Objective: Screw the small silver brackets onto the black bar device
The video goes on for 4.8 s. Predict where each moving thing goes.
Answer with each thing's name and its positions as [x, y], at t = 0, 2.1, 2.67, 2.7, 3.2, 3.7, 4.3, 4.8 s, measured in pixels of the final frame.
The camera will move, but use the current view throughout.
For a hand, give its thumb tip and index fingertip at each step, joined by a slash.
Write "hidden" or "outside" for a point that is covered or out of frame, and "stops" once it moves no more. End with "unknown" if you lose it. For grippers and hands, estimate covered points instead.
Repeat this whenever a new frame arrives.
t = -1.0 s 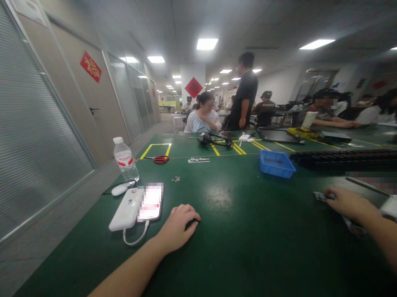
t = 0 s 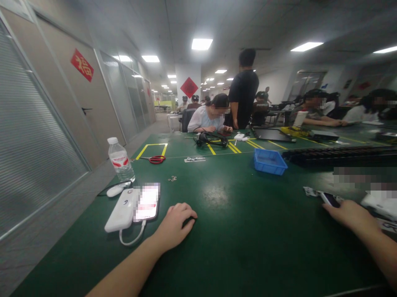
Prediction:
black bar device with silver frame: [338, 206] hidden [246, 210] [239, 212] [209, 222] [209, 222] [209, 222] [212, 235]
bunch of small silver brackets: [312, 192] [312, 192] [312, 192] [312, 192] [312, 192] [298, 186] [265, 183] [214, 191]
left hand: [192, 221]/[197, 221] [192, 221]/[197, 221] [194, 223]/[202, 216] [195, 224]/[204, 216] [207, 243]/[215, 221] [207, 242]/[216, 220] [204, 245]/[216, 222] [207, 258]/[220, 237]

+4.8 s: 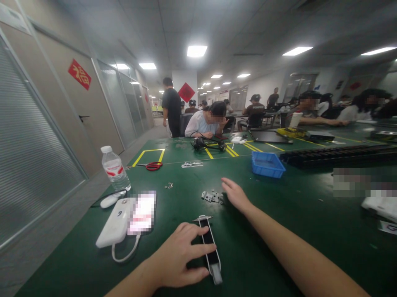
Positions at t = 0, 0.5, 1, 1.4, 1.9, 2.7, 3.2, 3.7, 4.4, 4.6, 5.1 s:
left hand: [205, 273]/[218, 249] [208, 279]/[221, 254] [208, 279]/[221, 254] [208, 281]/[220, 254] [208, 281]/[220, 254] [208, 281]/[218, 255] [209, 280]/[219, 254] [205, 272]/[215, 249] [211, 278]/[218, 251] stops
right hand: [225, 183]/[222, 179] [293, 186]/[305, 186] [254, 180]/[261, 179] [250, 180]/[259, 180] [239, 183]/[250, 186] [223, 183]/[225, 178] [213, 188]/[214, 186] [224, 203]/[220, 194] [215, 203]/[210, 190] [211, 202]/[204, 197] [210, 196]/[206, 197]

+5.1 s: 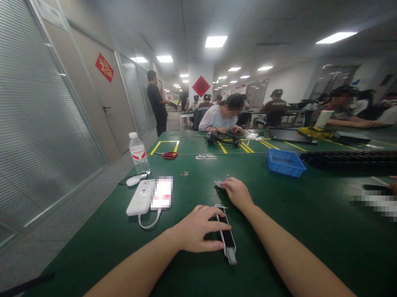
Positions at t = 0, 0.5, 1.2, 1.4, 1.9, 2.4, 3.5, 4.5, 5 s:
bunch of small silver brackets: [220, 186] [216, 191] [213, 196] [214, 195] [204, 193] [194, 193] stops
left hand: [224, 250]/[232, 230] [223, 247]/[231, 230] [206, 200]/[213, 192] [209, 202]/[214, 193] [206, 200]/[205, 195] [192, 195]/[197, 192] [192, 188]/[186, 184] [197, 199]/[197, 190] [192, 196]/[197, 192]
right hand: [224, 185]/[220, 186] [220, 188]/[216, 190] [224, 193]/[225, 186] [225, 193]/[225, 189] [235, 190]/[231, 191] [246, 189]/[238, 187] [242, 190]/[236, 188] [237, 188]/[233, 185] [228, 192]/[227, 192]

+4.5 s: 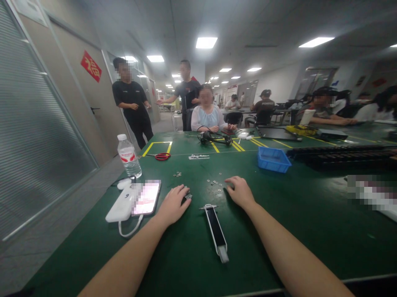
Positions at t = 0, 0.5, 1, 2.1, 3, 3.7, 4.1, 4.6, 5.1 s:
black bar device with silver frame: [216, 232] [216, 232] [217, 231] [215, 231] [210, 224] stops
left hand: [190, 199]/[190, 190] [185, 196]/[190, 192] [212, 219]/[211, 208] [202, 207]/[209, 206] [196, 204]/[204, 202] stops
right hand: [229, 186]/[225, 184] [220, 190]/[219, 191] [220, 192]/[220, 194] [216, 195]/[212, 196] [213, 198]/[210, 199] [213, 199]/[209, 200] [213, 199]/[209, 200] [212, 201]/[208, 200] [210, 201]/[208, 200]

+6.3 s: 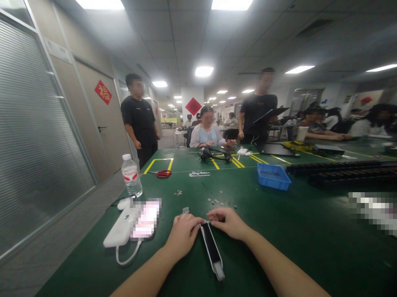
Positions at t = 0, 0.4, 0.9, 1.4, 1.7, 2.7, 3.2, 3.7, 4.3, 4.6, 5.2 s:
left hand: [198, 225]/[205, 223] [198, 225]/[205, 224] [198, 225]/[205, 224] [198, 225]/[205, 223] [198, 226]/[205, 223] [199, 225]/[206, 224] [199, 226]/[206, 224] [197, 228]/[204, 222] [188, 221]/[197, 214] [187, 219]/[193, 217] [195, 228]/[201, 224]
right hand: [212, 223]/[207, 217] [213, 224]/[207, 217] [211, 223]/[206, 218] [209, 222]/[205, 217] [209, 223]/[205, 216] [211, 221]/[205, 217] [211, 224]/[210, 224] [213, 225]/[211, 225] [214, 225]/[212, 225] [215, 225]/[213, 225] [231, 208]/[225, 205]

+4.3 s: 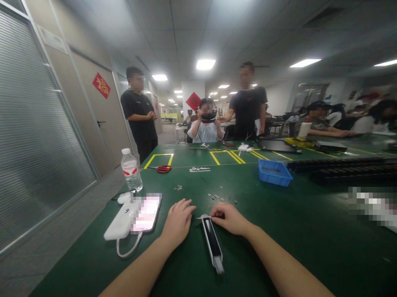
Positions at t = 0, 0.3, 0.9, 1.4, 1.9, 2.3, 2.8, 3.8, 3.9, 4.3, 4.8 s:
left hand: [188, 215]/[197, 208] [187, 214]/[193, 212] [195, 222]/[201, 218] [196, 222]/[201, 222] [193, 223]/[201, 219] [198, 220]/[202, 214] [201, 219]/[203, 220] stops
right hand: [214, 219]/[212, 220] [215, 219]/[213, 220] [231, 203]/[225, 200] [224, 206]/[222, 203] [224, 205]/[223, 208] [208, 212]/[209, 216] [204, 217]/[206, 221] stops

